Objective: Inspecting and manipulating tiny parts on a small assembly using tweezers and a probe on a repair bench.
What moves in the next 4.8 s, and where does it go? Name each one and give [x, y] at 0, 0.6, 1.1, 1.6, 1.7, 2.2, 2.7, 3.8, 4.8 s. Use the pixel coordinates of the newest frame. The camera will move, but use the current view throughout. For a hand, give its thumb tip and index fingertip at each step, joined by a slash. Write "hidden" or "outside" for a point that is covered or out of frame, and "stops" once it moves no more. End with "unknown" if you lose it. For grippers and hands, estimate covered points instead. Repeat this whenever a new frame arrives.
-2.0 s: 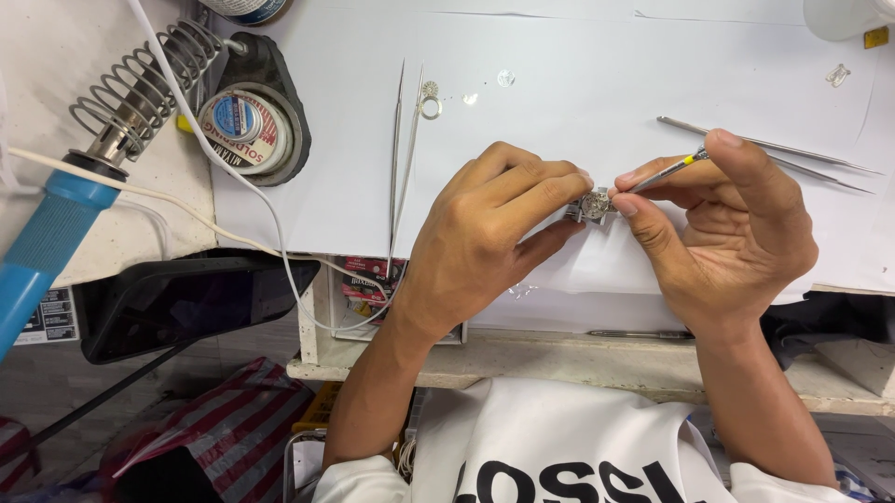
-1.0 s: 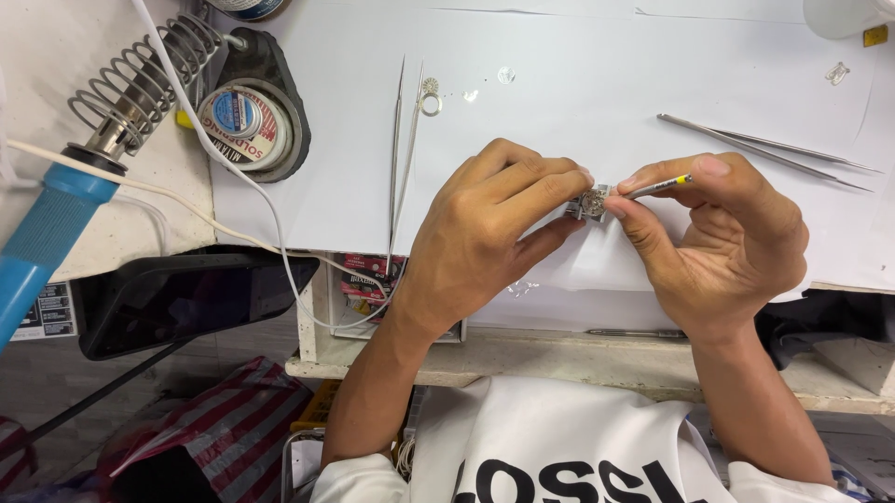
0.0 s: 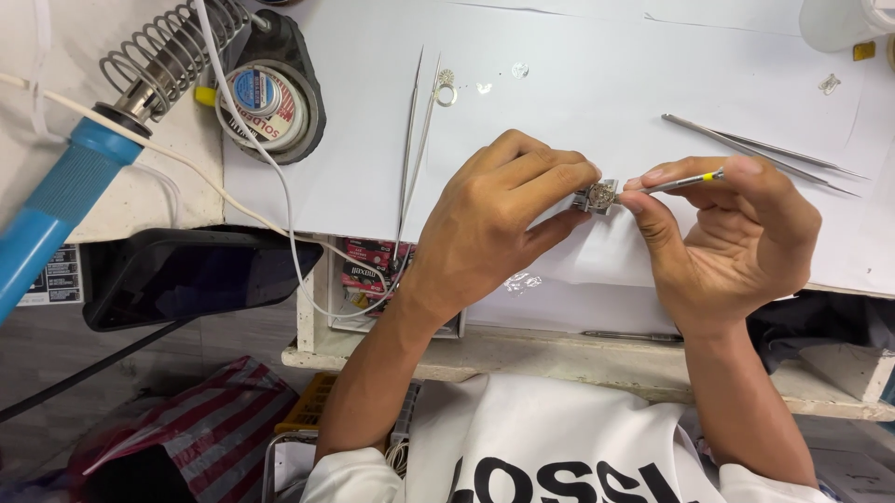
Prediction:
small screwdriver with yellow band: [677, 183] [666, 186] [667, 185] [658, 192] stops
right hand: [631, 187]/[735, 170] [622, 190]/[714, 171] [622, 190]/[717, 171] [616, 191]/[702, 180] [614, 191]/[700, 183] [619, 187]/[718, 173] [619, 188]/[717, 173] [621, 189]/[724, 175] [619, 189]/[710, 174]

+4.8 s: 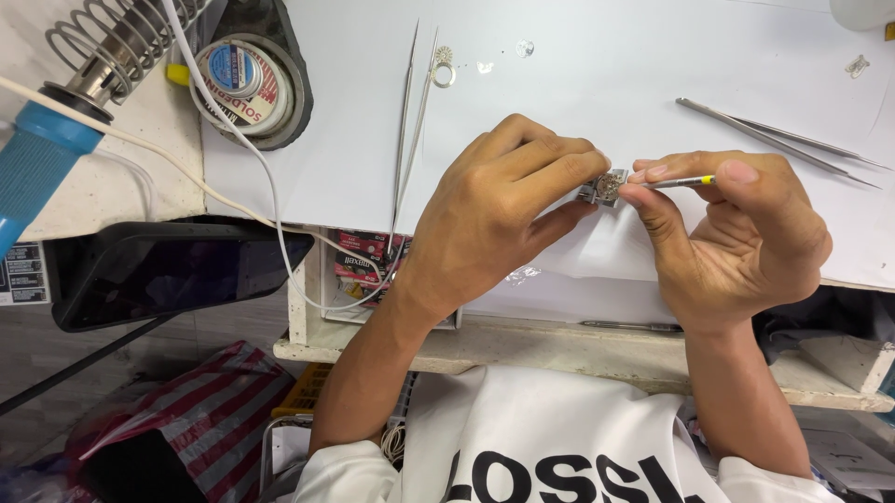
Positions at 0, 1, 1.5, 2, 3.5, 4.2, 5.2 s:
right hand: [628, 179]/[732, 166] [638, 177]/[723, 179] [657, 171]/[769, 162] [647, 175]/[746, 165] [635, 181]/[731, 179] [638, 182]/[729, 187] [650, 173]/[754, 168]

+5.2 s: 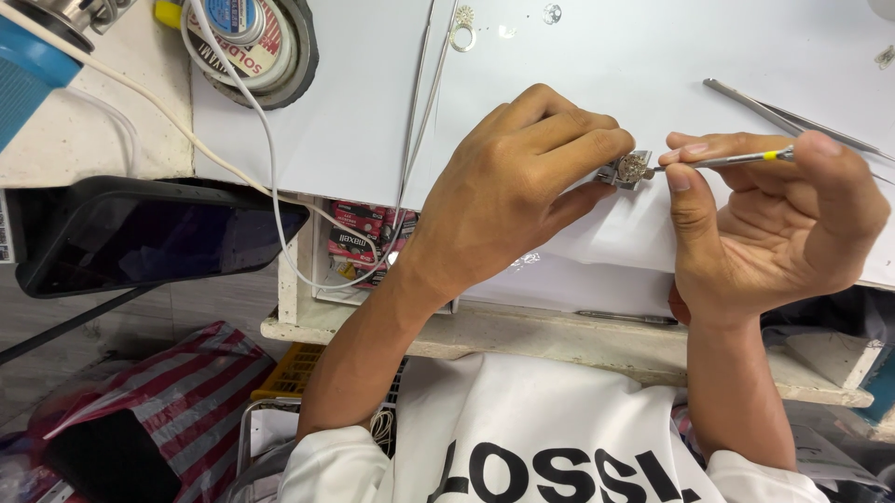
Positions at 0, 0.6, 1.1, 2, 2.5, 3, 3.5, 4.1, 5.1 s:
small screwdriver with yellow band: [724, 161] [713, 164] [705, 168] [702, 172] [713, 162] [701, 168] [703, 171] [711, 166] [706, 176]
right hand: [677, 155]/[801, 148] [675, 159]/[788, 155] [684, 166]/[780, 156] [672, 168]/[772, 170] [682, 161]/[793, 141] [669, 166]/[766, 157] [669, 167]/[765, 164] [692, 164]/[790, 160] [674, 171]/[762, 171]

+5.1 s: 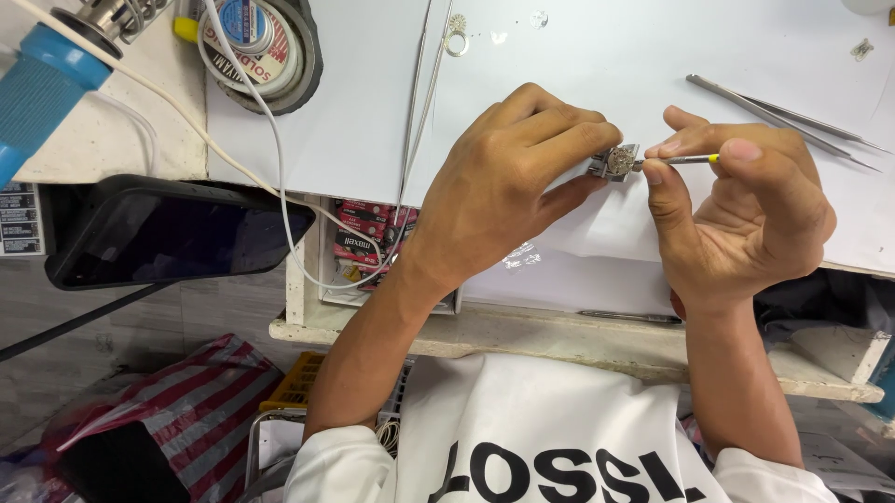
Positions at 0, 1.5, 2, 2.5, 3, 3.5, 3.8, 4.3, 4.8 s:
small screwdriver with yellow band: [685, 159] [681, 155] outside [745, 159] stops
steel tweezers: [787, 119] [787, 119] [787, 119] [787, 119] outside [812, 165] [806, 167] stops
left hand: [599, 173]/[608, 148] [618, 185]/[616, 165] [615, 193]/[624, 155] [617, 189]/[621, 152] [614, 181]/[618, 147] [617, 174]/[622, 144] stops
right hand: [657, 158]/[736, 150] [650, 154]/[732, 133] outside [776, 136]/[790, 99] outside/[886, 87] [733, 167]/[750, 163] [716, 165]/[741, 170] [712, 169]/[736, 173] [725, 162]/[742, 169]

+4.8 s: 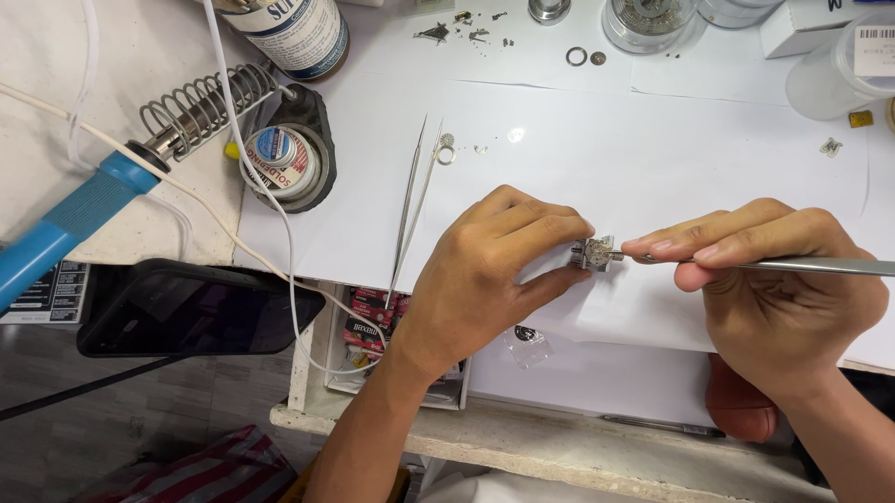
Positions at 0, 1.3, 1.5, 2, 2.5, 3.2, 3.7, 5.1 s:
steel tweezers: [769, 264] [765, 261] [766, 248] [772, 218] [789, 239] [623, 238] [606, 218] [672, 376]
tiny round metal plate: [516, 134] [516, 134] [516, 134] [516, 134] [516, 134] [516, 134] [508, 136] [599, 263]
left hand: [591, 265]/[587, 239] [589, 263]/[586, 236] [589, 262]/[583, 235] [586, 269]/[580, 237] [599, 294]/[555, 269] [584, 280]/[536, 299] [565, 274]/[526, 322] [598, 271]/[584, 244]
right hand: [694, 256]/[713, 263] [688, 257]/[708, 260] [698, 253]/[721, 251] [704, 229]/[759, 203] [717, 201]/[727, 168] [600, 219]/[571, 201] [600, 199]/[560, 194] [708, 390]/[638, 342]

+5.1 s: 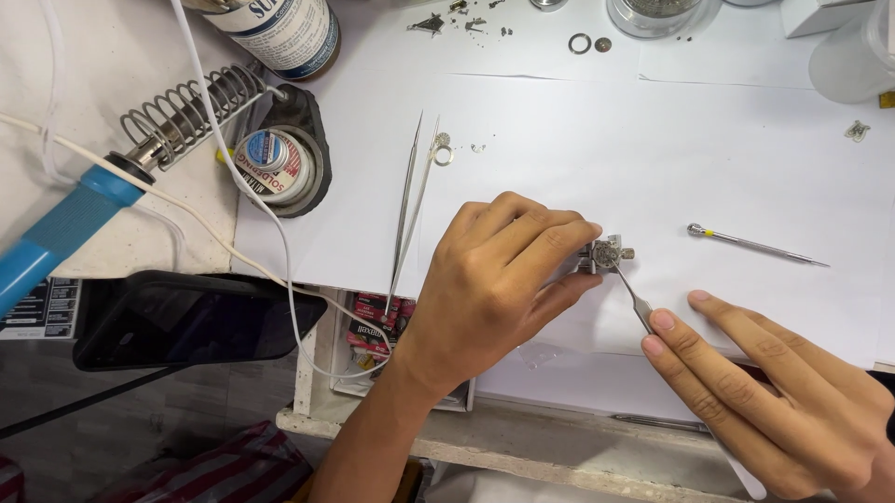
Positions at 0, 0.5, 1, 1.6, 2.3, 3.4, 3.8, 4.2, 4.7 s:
steel tweezers: [685, 374] [685, 376] [685, 377] [752, 365] [783, 337] [561, 212] [575, 225] [662, 315] [718, 379]
steel tweezers: [413, 205] [413, 205] [413, 205] [413, 205] [413, 205] [413, 205] [413, 205] [392, 133] [395, 214]
small metal ring: hidden hidden hidden hidden hidden [444, 150] [449, 160] [507, 198] [611, 253]
left hand: [606, 265]/[590, 238] [608, 267]/[590, 237] [604, 265]/[590, 238] [604, 264]/[586, 235] [611, 273]/[590, 237] [392, 180]/[422, 144] [399, 181]/[430, 149] [394, 186]/[427, 149] [567, 240]/[566, 228]
right hand: [724, 389]/[649, 338] [712, 372]/[650, 337] [716, 398]/[654, 347] [703, 324]/[704, 307] [742, 325]/[745, 297] [513, 199]/[494, 193] [530, 213]/[510, 206] [647, 345]/[586, 273] [729, 390]/[675, 336]

